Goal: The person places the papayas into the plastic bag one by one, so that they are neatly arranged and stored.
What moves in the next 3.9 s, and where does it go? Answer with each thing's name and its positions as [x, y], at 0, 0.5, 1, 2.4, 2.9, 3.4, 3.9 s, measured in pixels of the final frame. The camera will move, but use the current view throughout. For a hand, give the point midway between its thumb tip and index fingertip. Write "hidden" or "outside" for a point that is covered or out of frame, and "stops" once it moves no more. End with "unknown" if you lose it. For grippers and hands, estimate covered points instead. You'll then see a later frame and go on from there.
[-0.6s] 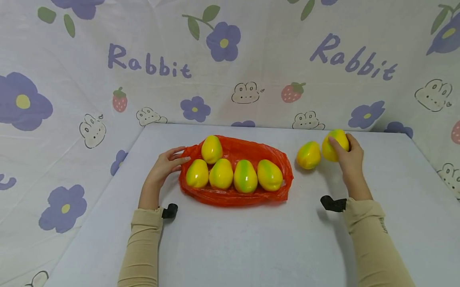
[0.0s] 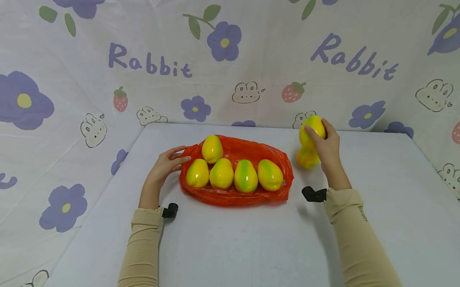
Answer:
yellow-green papaya: [313, 132] [288, 129] [267, 131] [234, 148] stops
right hand: [312, 124] [288, 120] [268, 122] [235, 138] [235, 139] [236, 139] [233, 142]

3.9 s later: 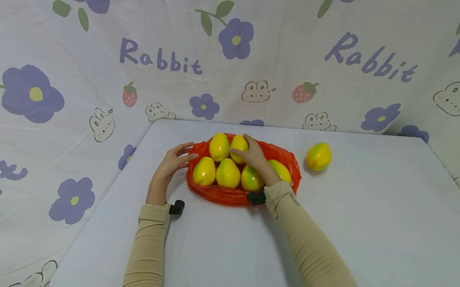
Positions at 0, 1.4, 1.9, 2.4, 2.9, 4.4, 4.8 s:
yellow-green papaya: [319, 157] [319, 157] [319, 157] [319, 157] [319, 157] [318, 152] [312, 147]
right hand: [241, 141] [268, 128] [286, 127] [306, 131] [318, 141] [317, 145] [311, 138]

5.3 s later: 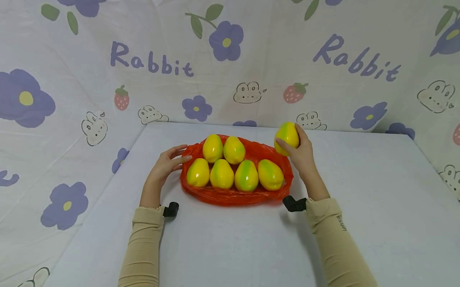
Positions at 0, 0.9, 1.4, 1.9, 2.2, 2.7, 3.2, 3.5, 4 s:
yellow-green papaya: [287, 139] [260, 144] [254, 149] stops
right hand: [287, 132] [261, 137] [255, 141] [256, 141] [255, 141] stops

